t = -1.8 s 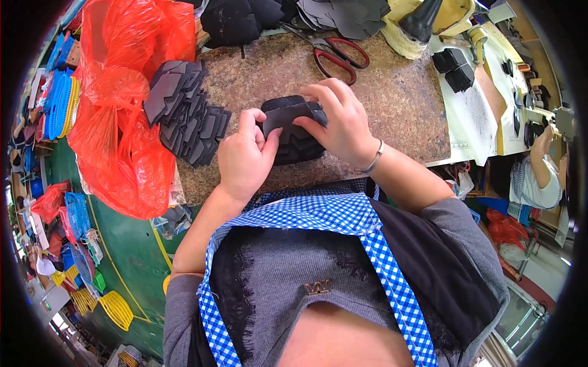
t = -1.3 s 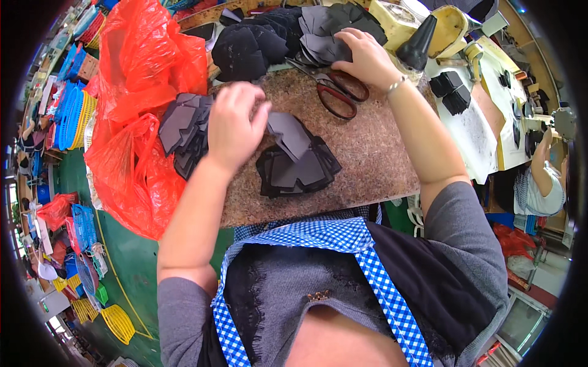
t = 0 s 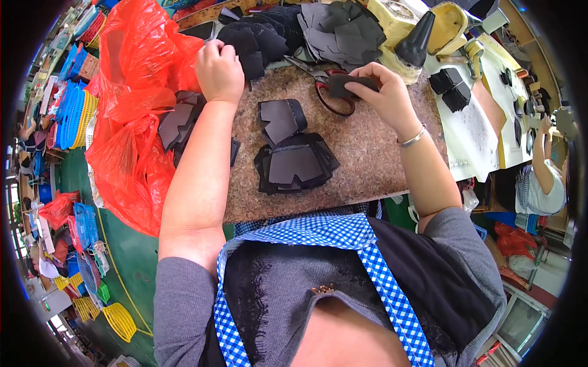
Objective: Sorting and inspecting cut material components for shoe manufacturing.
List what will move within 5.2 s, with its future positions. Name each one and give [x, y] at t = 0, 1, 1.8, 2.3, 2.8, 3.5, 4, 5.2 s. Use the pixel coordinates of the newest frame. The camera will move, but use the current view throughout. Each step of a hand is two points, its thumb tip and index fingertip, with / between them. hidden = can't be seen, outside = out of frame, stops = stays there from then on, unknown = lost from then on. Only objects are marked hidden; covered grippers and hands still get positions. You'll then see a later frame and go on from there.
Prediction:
grey notched piece: [351, 86] [346, 103] [307, 63] [274, 42] [294, 155] [299, 161] [299, 161] hidden
black fabric piece: [244, 57] [252, 61] [263, 67] [287, 120] [305, 177] hidden hidden hidden
black fabric piece: hidden hidden hidden hidden hidden [262, 61] [260, 58] [296, 167]
left hand: [243, 58]/[230, 53] [239, 56]/[230, 56] [252, 72]/[242, 76] [273, 110]/[269, 92] [287, 158]/[272, 136] [276, 119]/[269, 114] [257, 71]/[249, 61] [321, 51]/[313, 47]
right hand: [347, 87]/[356, 80] [341, 104]/[352, 99] [313, 56]/[318, 60] [285, 34]/[281, 41] [305, 154]/[305, 135] [333, 88]/[333, 80] [345, 53]/[339, 25] [366, 55]/[359, 47]

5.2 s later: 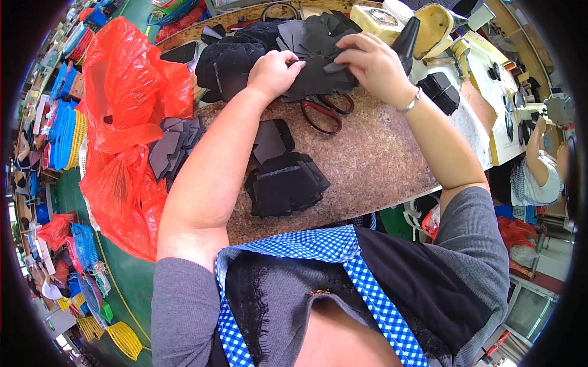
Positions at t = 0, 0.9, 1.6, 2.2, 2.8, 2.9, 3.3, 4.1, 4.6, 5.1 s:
grey notched piece: [322, 73] [282, 183] [287, 184] [287, 184] [287, 184] [287, 184] [287, 184] hidden hidden hidden
grey notched piece: hidden hidden hidden [313, 63] [315, 65] [308, 69] [306, 75] [324, 82] [286, 157] [285, 176]
black fabric piece: hidden hidden hidden [239, 81] [229, 105] [231, 114] [238, 149] [289, 190] [289, 190] hidden
left hand: [305, 66]/[297, 62] [274, 190]/[258, 175] [238, 131]/[226, 133] [234, 71]/[226, 54] [229, 108]/[230, 90] [236, 121]/[239, 103] [234, 151]/[236, 119] [308, 107]/[306, 100] [272, 166]/[263, 161] [274, 185]/[259, 180]
right hand: [350, 68]/[342, 60] [299, 183]/[301, 155] [328, 57]/[326, 38] [327, 65]/[329, 54] [332, 70]/[342, 61] [333, 80]/[341, 70] [329, 91]/[334, 79] [323, 57]/[318, 64] [304, 141]/[304, 129] [299, 166]/[292, 147]

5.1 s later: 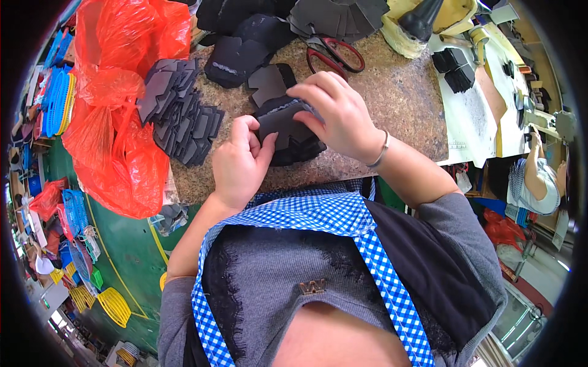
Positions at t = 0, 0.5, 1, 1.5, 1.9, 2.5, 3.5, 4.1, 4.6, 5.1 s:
grey notched piece: hidden [321, 16] [326, 22] [331, 27] [322, 32] [257, 92] [288, 135] [293, 136] [293, 136] hidden
grey notched piece: hidden hidden hidden hidden hidden hidden hidden hidden [316, 19] [325, 47]
black fabric piece: [231, 61] [235, 58] [233, 57] [224, 60] [227, 62] [220, 63] [291, 109] [291, 109] hidden hidden
black fabric piece: hidden hidden hidden hidden hidden hidden [221, 66] [221, 66] [219, 55] [296, 128]
left hand: [272, 136]/[256, 128] [234, 65]/[213, 58] [228, 67]/[208, 61] [219, 60]/[210, 53] [222, 56]/[214, 41] [208, 49]/[206, 49] [280, 142]/[262, 126] [274, 161]/[268, 133] [216, 73]/[199, 66] [272, 131]/[269, 98]
right hand: [302, 117]/[297, 93] [328, 26]/[334, 13] [331, 29]/[338, 19] [343, 44]/[361, 41] [321, 38]/[325, 29] [245, 79]/[243, 74] [305, 131]/[306, 103] [317, 94]/[311, 87] [326, 23]/[329, 15] [336, 46]/[345, 42]

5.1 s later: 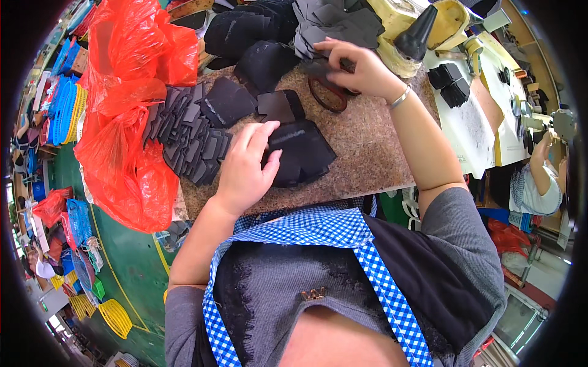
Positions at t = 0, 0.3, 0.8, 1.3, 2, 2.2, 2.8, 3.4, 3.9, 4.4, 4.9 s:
grey notched piece: [326, 71] [300, 138] [293, 148] [292, 149] [297, 151] [297, 151] [297, 151] hidden hidden hidden hidden
grey notched piece: hidden hidden hidden hidden [318, 40] [318, 39] [344, 31] [293, 146] [295, 151] [301, 151] [301, 151]
black fabric piece: [227, 101] [227, 101] [227, 101] [227, 101] [232, 97] [229, 97] [222, 105] [310, 160] hidden hidden hidden
black fabric piece: hidden hidden hidden hidden hidden hidden hidden [234, 101] [234, 101] [231, 94] [222, 111]
left hand: [277, 153]/[275, 122] [284, 148]/[269, 125] [288, 155]/[270, 137] [281, 157]/[269, 155] [230, 113]/[226, 107] [227, 112]/[225, 105] [200, 97]/[211, 100] [284, 153]/[269, 133] [289, 151]/[274, 140] [229, 114]/[227, 105] [189, 110]/[206, 111]
right hand: [336, 70]/[345, 66] [304, 121]/[305, 111] [304, 150]/[310, 121] [311, 143]/[307, 131] [325, 48]/[338, 29] [324, 52]/[336, 39] [343, 43]/[349, 39] [306, 148]/[304, 124] [315, 156]/[310, 139] [330, 43]/[335, 29] [330, 50]/[337, 36]

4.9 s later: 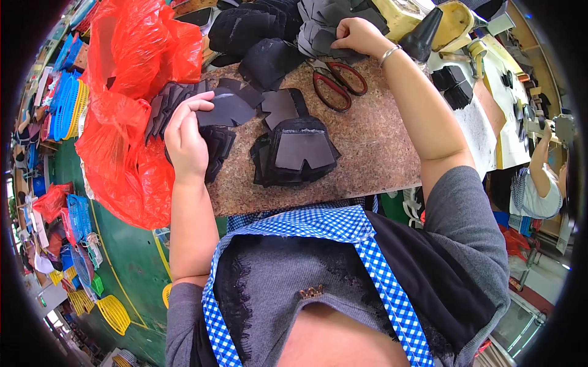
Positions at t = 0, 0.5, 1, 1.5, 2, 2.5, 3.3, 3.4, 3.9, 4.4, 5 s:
grey notched piece: [328, 42] [328, 54] [289, 137] [289, 145] [295, 142] hidden hidden hidden hidden hidden hidden
grey notched piece: hidden hidden hidden hidden [340, 46] [359, 40] [292, 143] [296, 143] [298, 146] [298, 146] hidden
grey notched piece: hidden hidden hidden hidden hidden hidden hidden hidden [329, 40] [330, 41] [337, 81]
black fabric piece: [225, 109] [303, 148] [303, 148] hidden hidden hidden hidden hidden hidden hidden hidden
black fabric piece: hidden [235, 99] [235, 99] [235, 99] [226, 88] [307, 147] [307, 147] hidden hidden hidden hidden
black fabric piece: hidden hidden hidden hidden [271, 63] [271, 63] [271, 63] [271, 63] [271, 61] [232, 63] [295, 138]
left hand: [192, 108]/[209, 109] [271, 140]/[281, 123] [280, 138]/[264, 119] [277, 139]/[259, 118] [212, 103]/[214, 92] [284, 149]/[284, 140] [280, 147]/[266, 134] [279, 137]/[264, 128] [263, 67]/[244, 60] [227, 74]/[221, 64] [274, 128]/[254, 105]
right hand: [333, 49]/[341, 36] [338, 53]/[342, 42] [303, 134]/[303, 119] [306, 147]/[304, 134] [341, 45]/[343, 30] [349, 47]/[354, 39] [314, 146]/[308, 137] [316, 127]/[311, 120] [338, 43]/[340, 29] [339, 46]/[348, 32] [335, 74]/[339, 65]

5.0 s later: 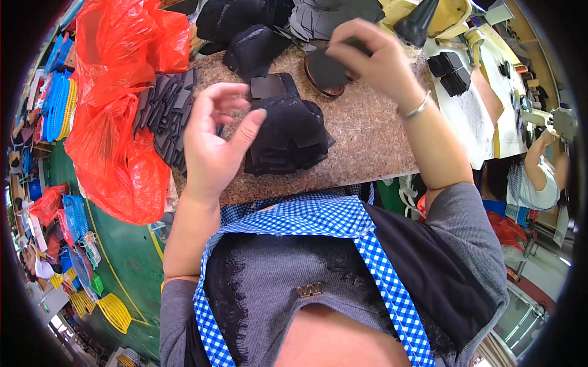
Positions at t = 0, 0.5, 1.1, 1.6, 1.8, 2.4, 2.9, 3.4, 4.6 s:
grey notched piece: [331, 66] [278, 119] [287, 124] [287, 124] [287, 124] hidden hidden hidden hidden
grey notched piece: hidden hidden hidden hidden [332, 30] [330, 29] [337, 36] [292, 91] [276, 102]
black fabric piece: [255, 50] [255, 50] [255, 50] [257, 52] [232, 50] [297, 134] [297, 124] [287, 120] [287, 120]
left hand: [265, 114]/[244, 91] [263, 117]/[246, 102] [252, 71]/[238, 66] [240, 53]/[235, 54] [216, 55]/[210, 49] [281, 126]/[283, 115] [264, 128]/[272, 111] [248, 100]/[225, 86] [265, 105]/[248, 95]
right hand: [329, 58]/[333, 49] [295, 118]/[298, 88] [335, 25]/[339, 16] [336, 34]/[344, 26] [337, 32]/[347, 22] [333, 30]/[343, 20] [344, 37]/[350, 29] [292, 83]/[295, 71] [290, 99]/[292, 71]

